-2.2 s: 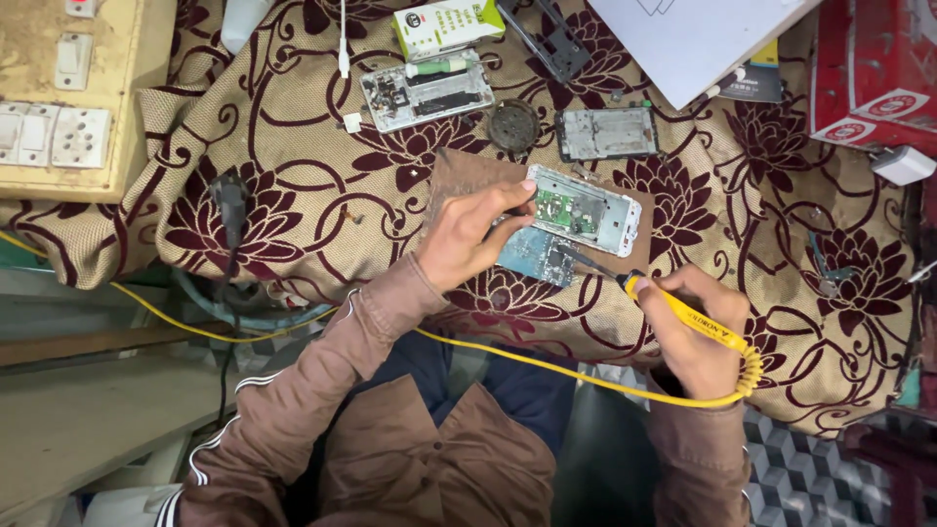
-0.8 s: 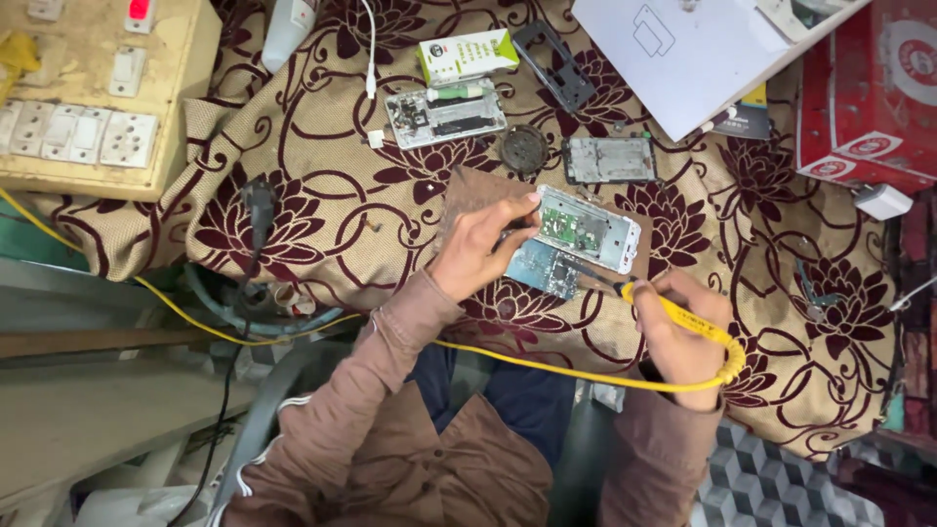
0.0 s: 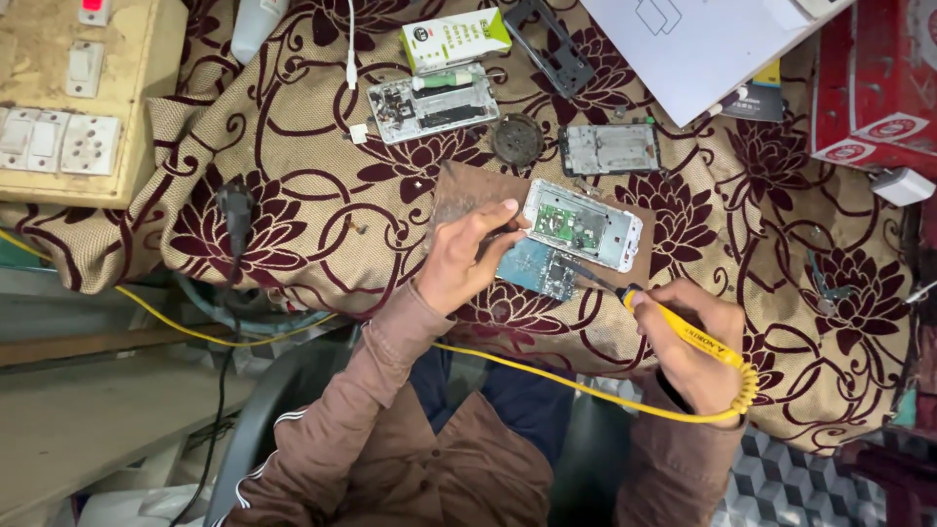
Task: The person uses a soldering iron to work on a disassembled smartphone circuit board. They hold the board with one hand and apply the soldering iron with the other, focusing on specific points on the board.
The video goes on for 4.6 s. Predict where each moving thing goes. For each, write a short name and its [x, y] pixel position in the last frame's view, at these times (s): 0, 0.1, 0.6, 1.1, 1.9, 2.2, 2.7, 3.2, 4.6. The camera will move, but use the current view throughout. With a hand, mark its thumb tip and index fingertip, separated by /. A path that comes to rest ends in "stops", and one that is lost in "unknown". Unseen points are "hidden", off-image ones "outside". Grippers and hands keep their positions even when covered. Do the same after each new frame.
yellow soldering iron: [662, 315] [658, 317] [664, 309] [645, 325] [647, 328] [643, 330] [661, 308] [664, 307] [657, 317]
right hand: [638, 299]/[642, 313] [638, 302]/[642, 316] [654, 290]/[646, 314] [630, 305]/[635, 321] [633, 312]/[630, 320] [627, 312]/[629, 322] [647, 290]/[638, 308] [639, 295]/[642, 304] [635, 304]/[641, 300]

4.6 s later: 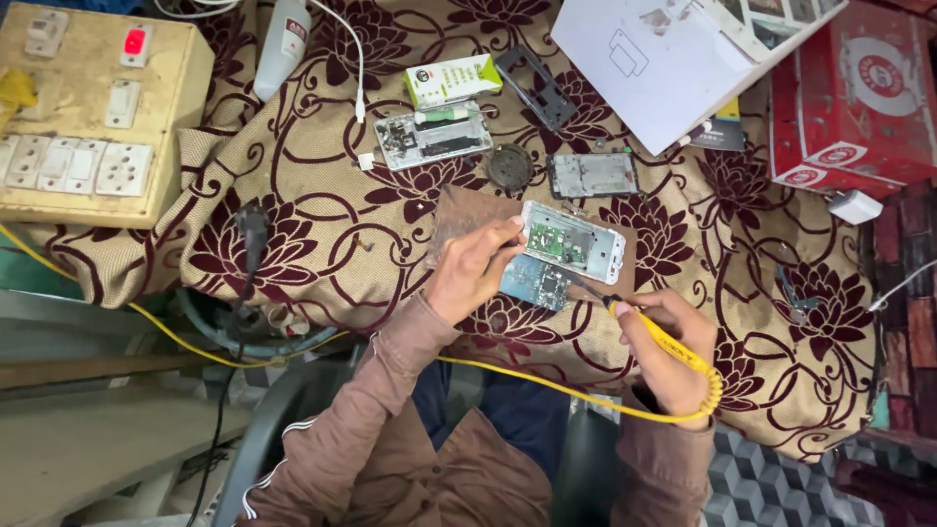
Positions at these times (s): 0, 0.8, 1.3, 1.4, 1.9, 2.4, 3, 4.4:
yellow soldering iron: [641, 322] [634, 338] [630, 340] [626, 338] [631, 341] [629, 342] [635, 341] [632, 328]
right hand: [621, 310]/[626, 307] [619, 338]/[631, 324] [617, 323]/[622, 328] [615, 322]/[620, 331] [620, 325]/[626, 332] [618, 328]/[625, 336] [625, 326]/[628, 336] [616, 313]/[617, 326]

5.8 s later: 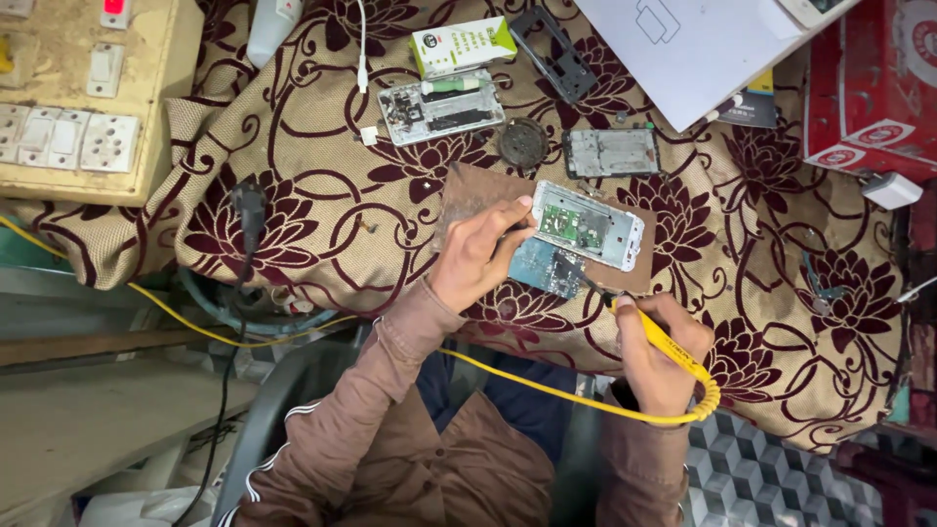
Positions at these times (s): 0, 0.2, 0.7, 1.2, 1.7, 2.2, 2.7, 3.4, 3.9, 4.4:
yellow soldering iron: [641, 322] [653, 328] [645, 334] [652, 333] [668, 323] [662, 318] [665, 320] [672, 315] stops
right hand: [623, 301]/[629, 316] [639, 311]/[642, 321] [635, 316]/[637, 326] [640, 314]/[641, 326] [654, 299]/[649, 320] [642, 306]/[644, 311] [653, 300]/[649, 320] [661, 293]/[657, 317] [644, 299]/[649, 310] [661, 293]/[656, 320]

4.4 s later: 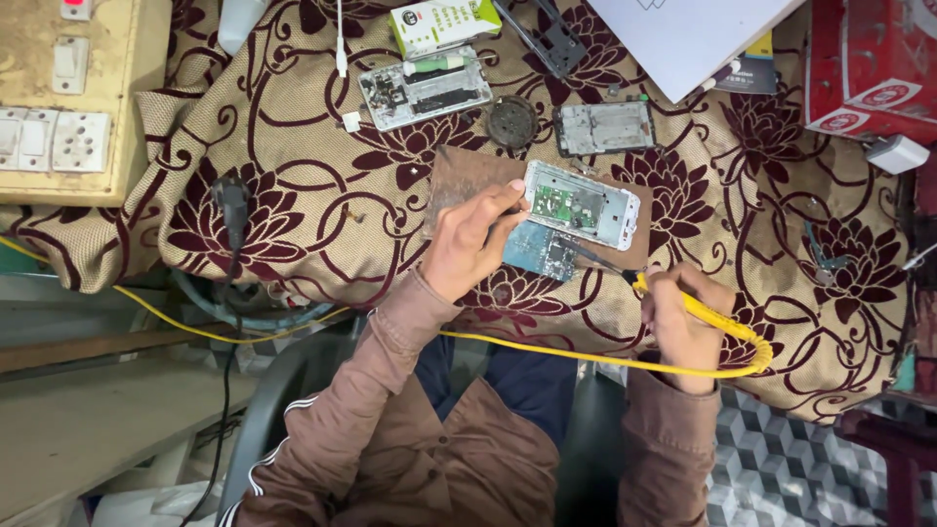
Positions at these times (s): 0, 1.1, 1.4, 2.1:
yellow soldering iron: [668, 296] [652, 288] [659, 308] [651, 318]
right hand: [654, 271]/[650, 299] [640, 268]/[635, 292] [646, 294]/[645, 295] [641, 309]/[638, 295]

